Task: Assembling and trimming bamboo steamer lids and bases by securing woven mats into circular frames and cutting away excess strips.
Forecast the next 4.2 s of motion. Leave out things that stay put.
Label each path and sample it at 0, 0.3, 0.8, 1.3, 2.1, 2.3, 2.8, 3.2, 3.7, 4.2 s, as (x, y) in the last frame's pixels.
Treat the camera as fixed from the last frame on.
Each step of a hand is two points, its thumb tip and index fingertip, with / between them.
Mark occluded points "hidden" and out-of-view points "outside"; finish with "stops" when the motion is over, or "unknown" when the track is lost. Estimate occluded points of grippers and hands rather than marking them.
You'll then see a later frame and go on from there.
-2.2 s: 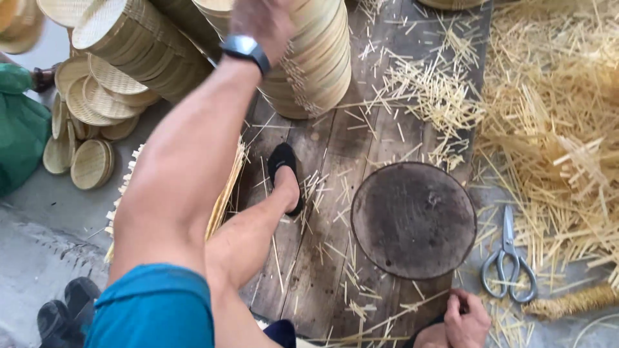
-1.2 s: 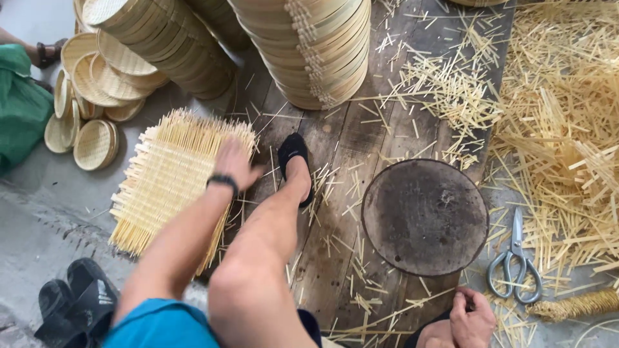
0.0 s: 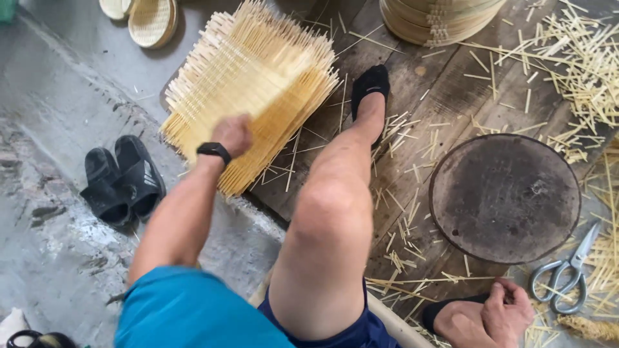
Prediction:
woven bamboo mat: (247, 97) (427, 26) (549, 202) (546, 201) (530, 205) stops
thin bamboo hoop: hidden hidden hidden hidden outside outside outside (571, 217) (543, 227) (539, 201)
left hand: (247, 127)/(245, 124) (310, 88)/(333, 65) (452, 220)/(467, 218) (456, 189)/(453, 156) (578, 202)/(543, 180) (615, 178)/(578, 204) (493, 114)/(515, 125) (483, 127)/(482, 141) (515, 132)/(507, 150) (475, 145)/(478, 140)
right hand: (501, 285)/(501, 285) (566, 287)/(564, 284) (575, 253)/(574, 245) (570, 248)/(565, 242) outside outside outside outside outside outside

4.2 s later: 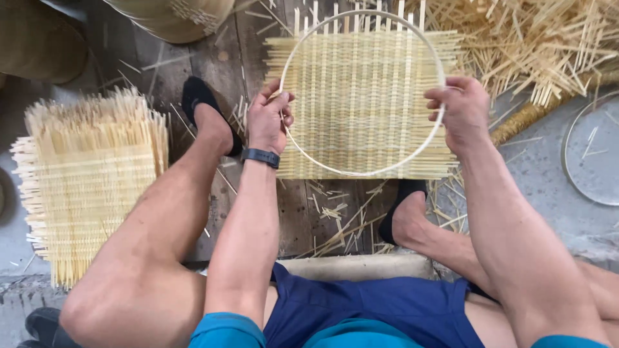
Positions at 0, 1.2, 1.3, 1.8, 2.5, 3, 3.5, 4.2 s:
woven bamboo mat: (363, 102) (363, 102) (363, 102) (363, 102) (377, 92) (369, 108) (361, 109) (365, 102)
thin bamboo hoop: (363, 93) (360, 103) (360, 100) (356, 104) (372, 101) (368, 117) (361, 113) (363, 108)
left hand: (284, 89)/(284, 82) (295, 111)/(292, 105) (296, 111)/(293, 105) (294, 108)/(289, 102) (359, 40)/(361, 32) (362, 51)/(357, 52) (359, 42)/(349, 56) (315, 42)/(310, 45)
right hand: (444, 81)/(443, 83) (424, 99)/(429, 95) (425, 100)/(429, 96) (420, 104)/(427, 97) (330, 170)/(332, 136) (378, 55)/(379, 49) (400, 55)/(405, 60) (327, 43)/(342, 47)

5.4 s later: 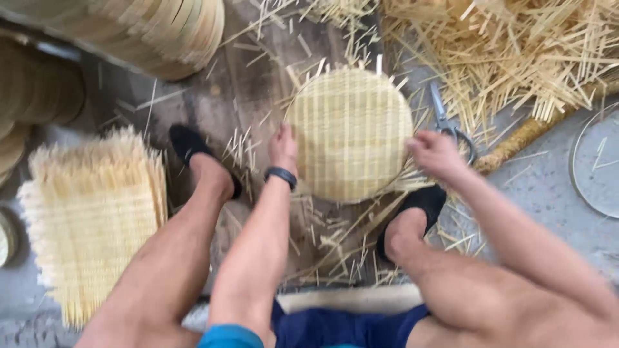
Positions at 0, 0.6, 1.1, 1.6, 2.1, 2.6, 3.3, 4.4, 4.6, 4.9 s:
woven bamboo mat: (348, 133) (360, 144) (361, 137) (359, 152) (341, 145) (340, 146) (345, 143) stops
thin bamboo hoop: (348, 135) (360, 138) (360, 134) (359, 149) (341, 144) (340, 143) (345, 140) (348, 145) stops
round wooden mold with two handles: hidden (360, 138) (358, 134) (358, 148) (340, 144) (339, 143) (345, 139) (345, 144) stops
large metal scissors: (446, 128) (446, 128) (446, 128) (446, 128) (446, 128) (423, 140) (420, 159) (423, 131) (395, 117) (417, 128)
left hand: (286, 122)/(292, 128) (285, 135)/(296, 138) (356, 137)/(310, 130) (351, 159)/(323, 125) (368, 121)/(353, 75) (377, 147)/(349, 107) (368, 161)/(359, 120) (356, 173)/(364, 132) (354, 176)/(366, 135) (352, 178)/(369, 145)
right hand: (411, 144)/(416, 142) (449, 130)/(426, 128) (375, 136)/(370, 96) (369, 153)/(362, 124) (447, 162)/(471, 143) (397, 142)/(415, 138) (419, 179)/(442, 164) (440, 144)/(449, 141) (407, 135)/(430, 124) (423, 141)/(439, 128)

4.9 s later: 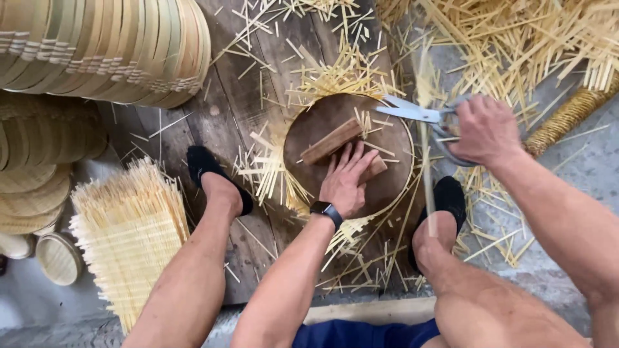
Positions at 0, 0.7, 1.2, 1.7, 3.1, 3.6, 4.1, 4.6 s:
woven bamboo mat: (346, 159) (340, 156) (340, 156) (347, 161) (360, 155) stops
thin bamboo hoop: (348, 159) (345, 155) (345, 155) (351, 161) (363, 156) stops
round wooden mold with two handles: (348, 157) (345, 154) (345, 154) (351, 159) (362, 154) stops
large metal scissors: (433, 117) (494, 113) (491, 167) (414, 109) (460, 150) (455, 154) (442, 131) (454, 128)
left hand: (362, 184)/(376, 148) (443, 151)/(413, 136) (431, 16)/outside (387, 172)/(367, 165) (401, 154)/(342, 131) (398, 129)/(337, 127) (397, 157)/(345, 122) (398, 161)/(348, 125)
right hand: (443, 130)/(461, 112) (482, 140)/(503, 124) (477, 197)/(483, 169) (427, 131)/(446, 95) (463, 174)/(481, 143) (460, 170)/(476, 169) (448, 151)/(475, 128) (465, 142)/(481, 133)

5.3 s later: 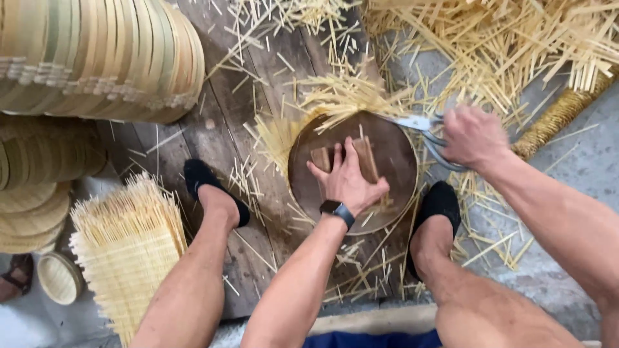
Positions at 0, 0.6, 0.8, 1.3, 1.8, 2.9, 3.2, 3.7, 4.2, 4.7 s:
large metal scissors: (426, 125) (422, 124) (409, 119) (489, 118) (435, 109) (433, 137) (417, 124) (421, 122) (423, 125) (430, 125)
left hand: (384, 182)/(342, 136) (378, 194)/(352, 140) (377, 193)/(351, 141) (373, 165)/(344, 120) (384, 150)/(350, 125) (374, 189)/(368, 150) (370, 193)/(368, 152) (354, 201)/(367, 165) (379, 198)/(364, 184) (366, 209)/(358, 199)
right hand: (448, 137)/(457, 119) (438, 135)/(450, 119) (438, 136)/(445, 117) (450, 128)/(456, 129) (418, 142)/(427, 139) (454, 153)/(462, 147) (433, 135)/(450, 125) (435, 124)/(454, 118) (450, 130)/(456, 126) (438, 140)/(457, 116)

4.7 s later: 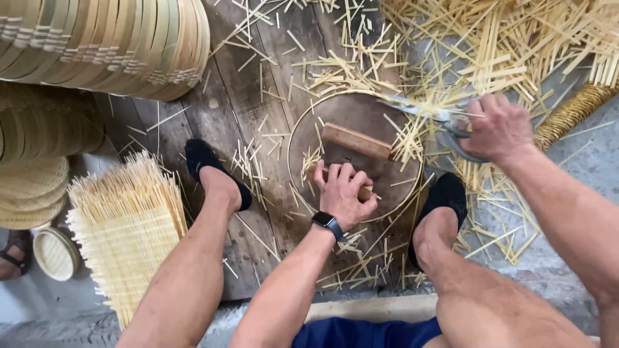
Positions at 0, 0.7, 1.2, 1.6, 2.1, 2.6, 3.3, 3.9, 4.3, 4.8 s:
woven bamboo mat: (355, 157) (356, 165) (354, 158) (351, 164) (346, 163) (355, 167) (364, 140) (355, 149) (362, 106) (334, 90)
thin bamboo hoop: (355, 157) (356, 165) (354, 158) (351, 164) (346, 163) (355, 167) (364, 140) (355, 149) (367, 112) (334, 90)
round wooden mold with two handles: (355, 157) (356, 165) (354, 158) (351, 164) (346, 163) (355, 167) (364, 140) (355, 149) (375, 122) (406, 140)
large metal scissors: (442, 115) (424, 115) (494, 79) (491, 102) stops
left hand: (374, 198)/(366, 188) (356, 208)/(350, 200) (363, 98)/(357, 87) (383, 101)/(373, 100) (316, 100)/(311, 112) (300, 145)/(294, 145) (342, 194)/(338, 195) (338, 200)/(328, 192) (348, 152)/(328, 106) (299, 90)/(314, 69)
right hand: (450, 131)/(471, 106) (447, 122)/(455, 114) (471, 130)/(491, 115) (414, 158)/(422, 159) (399, 188)/(422, 184) (416, 180)/(428, 173) (422, 166)/(423, 163) (421, 162)/(431, 153) (366, 136)/(367, 114) (434, 141)/(436, 118)

